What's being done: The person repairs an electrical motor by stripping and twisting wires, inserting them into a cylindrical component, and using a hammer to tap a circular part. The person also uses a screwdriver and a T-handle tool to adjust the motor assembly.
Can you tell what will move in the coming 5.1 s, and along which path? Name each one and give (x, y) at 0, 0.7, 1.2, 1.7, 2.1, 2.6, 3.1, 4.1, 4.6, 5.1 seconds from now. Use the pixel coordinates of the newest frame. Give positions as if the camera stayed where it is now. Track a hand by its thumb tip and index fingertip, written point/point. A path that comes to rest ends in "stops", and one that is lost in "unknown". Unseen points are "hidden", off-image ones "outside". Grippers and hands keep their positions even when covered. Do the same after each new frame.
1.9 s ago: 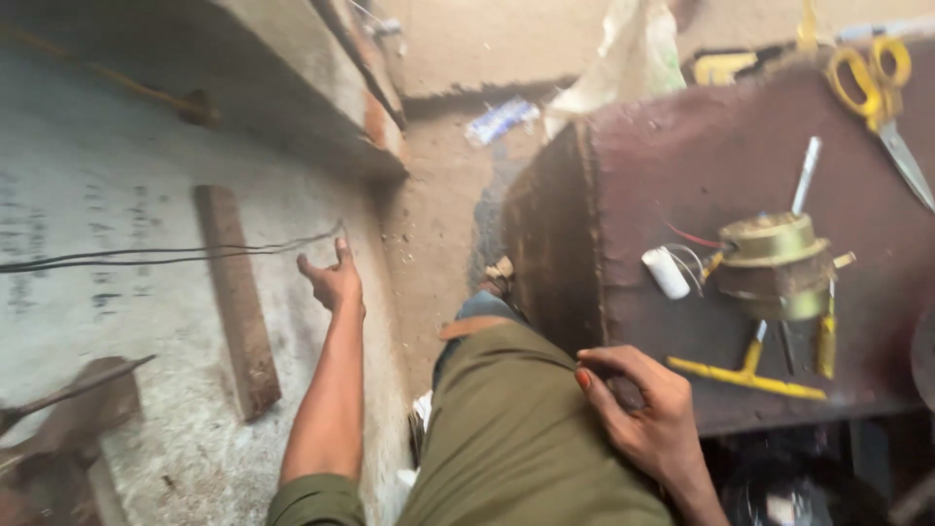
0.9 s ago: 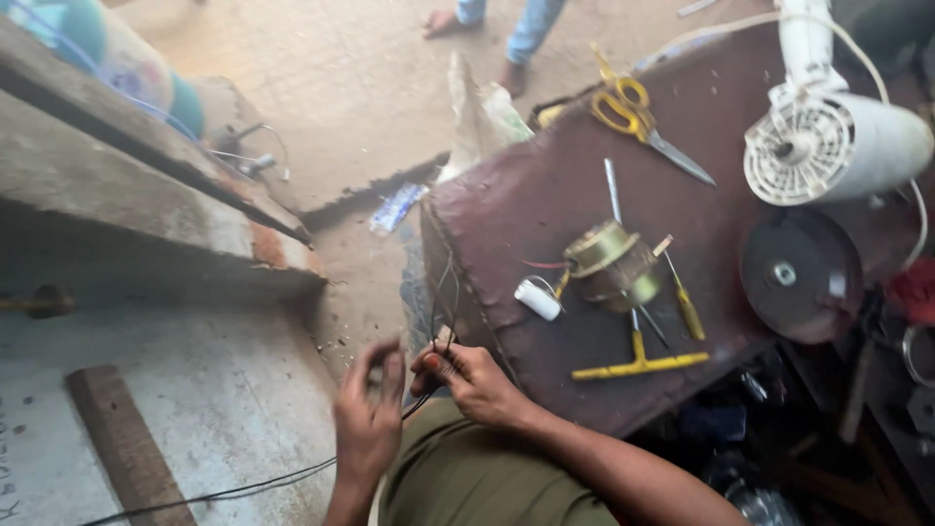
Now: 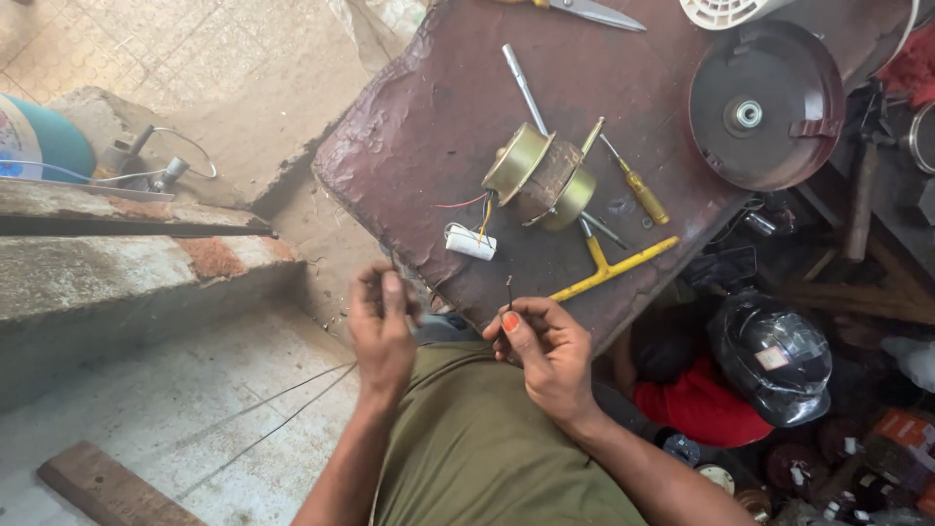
black two-lead electrical wire: (355, 365) (351, 353) (352, 351) (353, 351) (354, 348) (354, 348) (355, 335) stops
left hand: (393, 280)/(397, 272) (409, 267)/(411, 265) (409, 265)/(412, 262) (409, 258)/(410, 254) stops
right hand: (510, 324)/(502, 313) (506, 295)/(500, 288) (507, 291)/(502, 287) (508, 290)/(503, 286) (508, 289)/(503, 285) (508, 289)/(502, 285) (510, 301)/(508, 284) (506, 295)/(502, 282) stops

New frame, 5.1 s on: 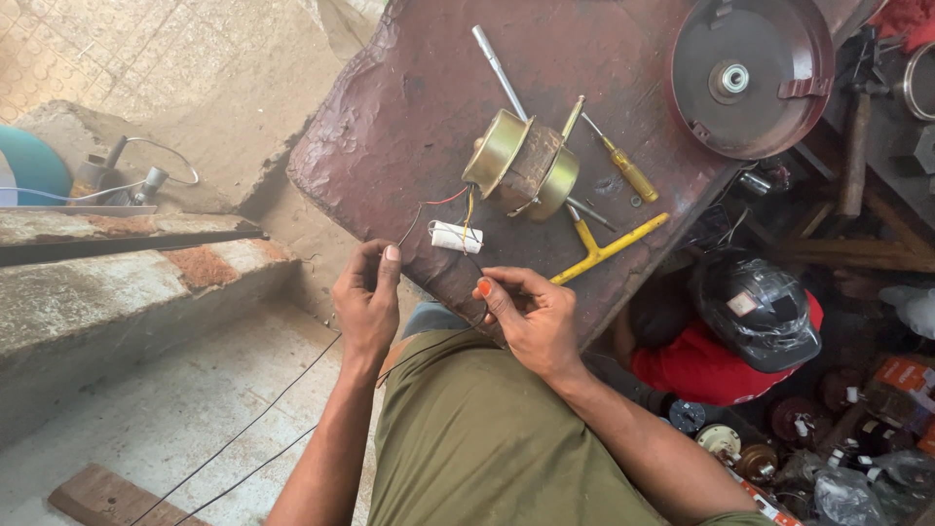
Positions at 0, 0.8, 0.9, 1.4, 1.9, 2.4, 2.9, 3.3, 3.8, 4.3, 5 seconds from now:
black two-lead electrical wire: (336, 342) (334, 342) (334, 342) (334, 342) (333, 341) (332, 340) (331, 341) (334, 342) (337, 343) (334, 349) (342, 442)
left hand: (391, 251)/(395, 248) (391, 251)/(393, 249) (391, 250)/(395, 248) (392, 251)/(395, 248) (392, 249)/(396, 247) (393, 249)/(396, 246) (394, 249)/(398, 246) (395, 249)/(398, 246) (396, 249)/(398, 247) (394, 249)/(399, 248) (406, 308)/(410, 303)
right hand: (487, 287)/(484, 273) (486, 288)/(483, 273) (486, 288)/(483, 272) (486, 288)/(483, 272) (486, 287)/(483, 272) (486, 287)/(483, 271) (486, 285)/(483, 272) (489, 300)/(486, 283) (488, 300)/(485, 283) (486, 304)/(482, 286) (454, 323)/(449, 292)

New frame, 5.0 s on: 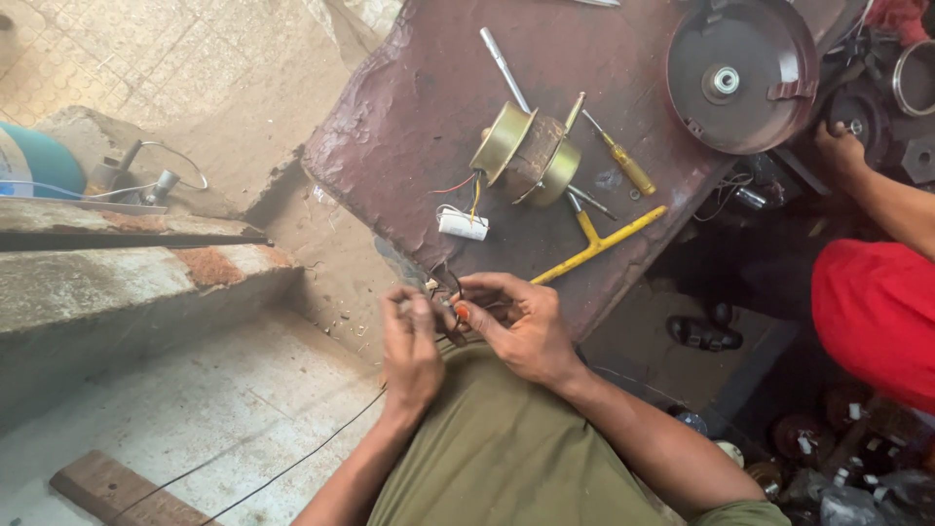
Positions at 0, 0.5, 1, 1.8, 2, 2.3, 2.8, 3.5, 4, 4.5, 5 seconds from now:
black two-lead electrical wire: (380, 392) (335, 423) (301, 401) stops
round maroon fan cover with bearing: (741, 75) (741, 75) (741, 75) (741, 75) (741, 75) (741, 75) (741, 75) (741, 75) (730, 113) (708, 121) (708, 121)
long thin metal bolt: hidden hidden hidden hidden hidden hidden hidden hidden (791, 39) (791, 39) (609, 321)
left hand: (417, 297)/(420, 294) (399, 312)/(396, 308) (297, 312)/(225, 322) (401, 326)/(389, 313) (371, 341)/(360, 336) (329, 384)/(319, 384) (359, 377)/(350, 377) (376, 372)/(364, 371) (428, 379)/(413, 380) (439, 363)/(426, 363) (611, 342)/(603, 319)
right hand: (465, 311)/(461, 281) (440, 328)/(439, 313) (443, 355)/(442, 341) (571, 340)/(566, 332) (572, 336)/(569, 328) (571, 329)/(568, 325) (571, 324)/(567, 323) (683, 261)/(674, 257) (738, 174)/(729, 178) (815, 52)/(832, 42) (651, 317)/(639, 314)

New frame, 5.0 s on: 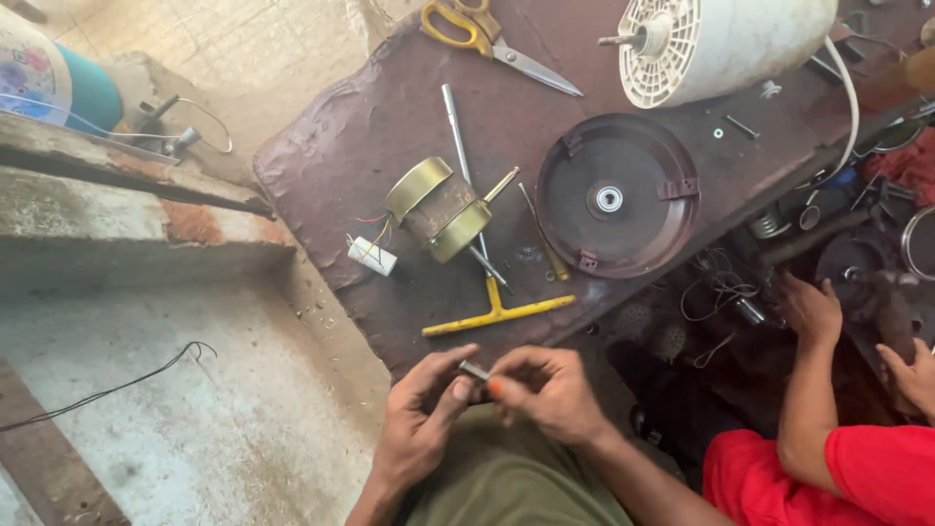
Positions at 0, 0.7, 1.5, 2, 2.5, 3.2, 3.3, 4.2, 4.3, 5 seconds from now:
long thin metal bolt: (475, 371) (465, 360) (479, 337) (510, 366) (511, 363) (422, 163) (423, 162) (434, 186) (434, 187) hidden
left hand: (458, 390)/(463, 366) (461, 363)/(467, 361) (454, 339)/(465, 334) (482, 370)/(484, 342) (479, 365)/(476, 335) (437, 159)/(435, 142) (435, 161)/(436, 146) (436, 168)/(425, 166) (435, 165)/(427, 161) (479, 240)/(446, 164)
right hand: (508, 376)/(501, 371) (497, 379)/(486, 365) (512, 376)/(506, 363) (527, 391)/(525, 374) (528, 391)/(528, 371) (540, 377)/(539, 360) (540, 373)/(541, 355) (488, 224)/(488, 209) (482, 219)/(482, 208) (485, 208)/(492, 199)

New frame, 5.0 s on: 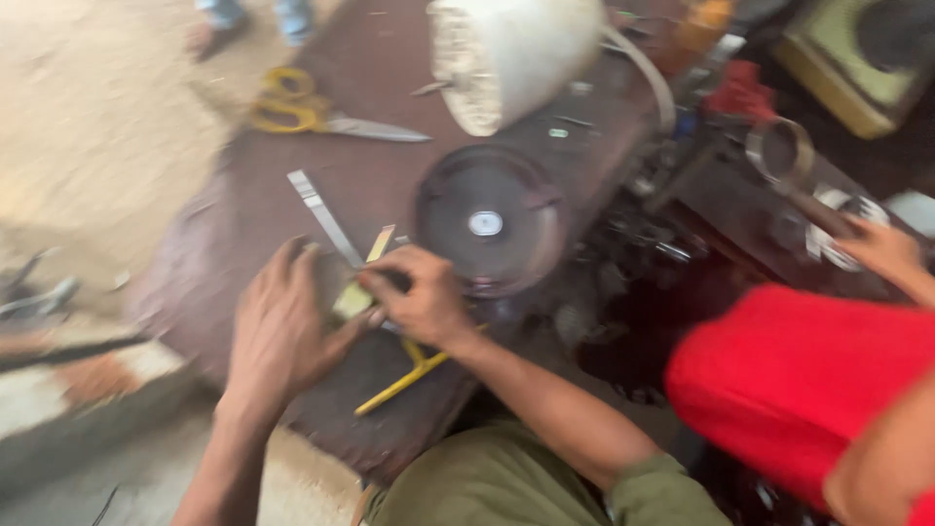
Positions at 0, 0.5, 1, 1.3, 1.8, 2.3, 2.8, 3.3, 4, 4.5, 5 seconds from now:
brass-colored motor with capacitor: (339, 292) (338, 287) (338, 283) (342, 289) (338, 288) (333, 291) (322, 309) stops
left hand: (369, 310)/(310, 251) (362, 306)/(313, 258) (363, 308)/(315, 255) (367, 313)/(318, 254) (365, 312)/(312, 251) (362, 310)/(310, 254) (358, 320)/(288, 264) stops
right hand: (363, 279)/(368, 267) (368, 284)/(372, 280) (368, 285)/(370, 275) (368, 287)/(375, 277) (359, 284)/(368, 272) (356, 290)/(361, 278) (352, 300)/(346, 288) (347, 298)/(348, 288) (350, 295)/(350, 287) stops

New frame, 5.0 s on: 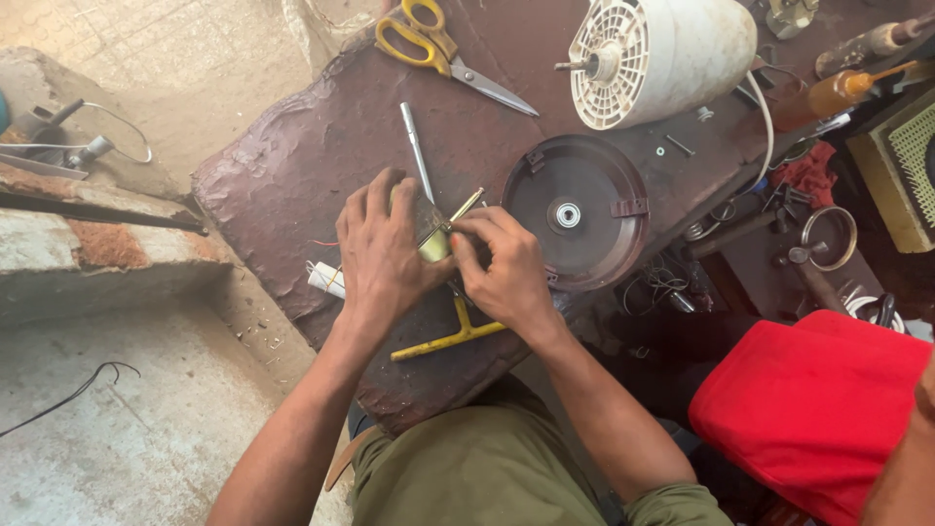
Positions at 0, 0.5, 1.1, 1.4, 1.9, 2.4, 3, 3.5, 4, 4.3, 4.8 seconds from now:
left hand: (448, 254)/(411, 181) (449, 248)/(425, 180) (452, 259)/(419, 178) (454, 259)/(420, 178) (456, 255)/(420, 179) (451, 259)/(417, 182) (451, 260)/(417, 182) (455, 255)/(421, 184) (453, 258)/(423, 187) (452, 254)/(427, 188) (454, 266)/(430, 194)
right hand: (462, 236)/(457, 223) (469, 228)/(475, 219) (480, 250)/(467, 212) (482, 244)/(470, 208) (476, 245)/(468, 214) (487, 252)/(468, 221) (489, 258)/(466, 220) (466, 248)/(469, 230) (456, 228)/(459, 225) (462, 228)/(466, 221) (658, 173)/(665, 167)

